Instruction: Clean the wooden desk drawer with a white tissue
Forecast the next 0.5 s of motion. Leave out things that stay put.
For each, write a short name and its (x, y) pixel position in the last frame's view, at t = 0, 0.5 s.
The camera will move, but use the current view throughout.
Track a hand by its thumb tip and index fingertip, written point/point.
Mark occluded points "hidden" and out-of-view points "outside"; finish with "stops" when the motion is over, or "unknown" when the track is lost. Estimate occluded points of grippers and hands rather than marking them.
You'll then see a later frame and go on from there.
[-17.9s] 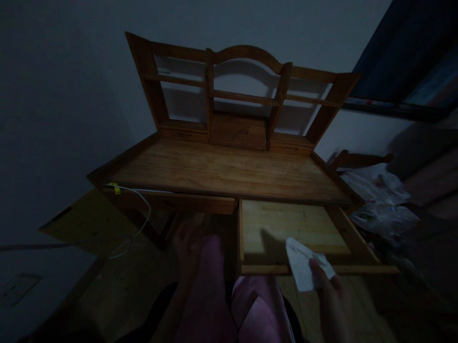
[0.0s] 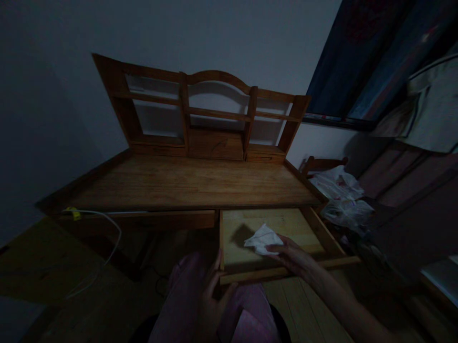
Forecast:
white tissue: (263, 240) (359, 268)
right hand: (268, 249)/(264, 237) (346, 247)/(332, 248)

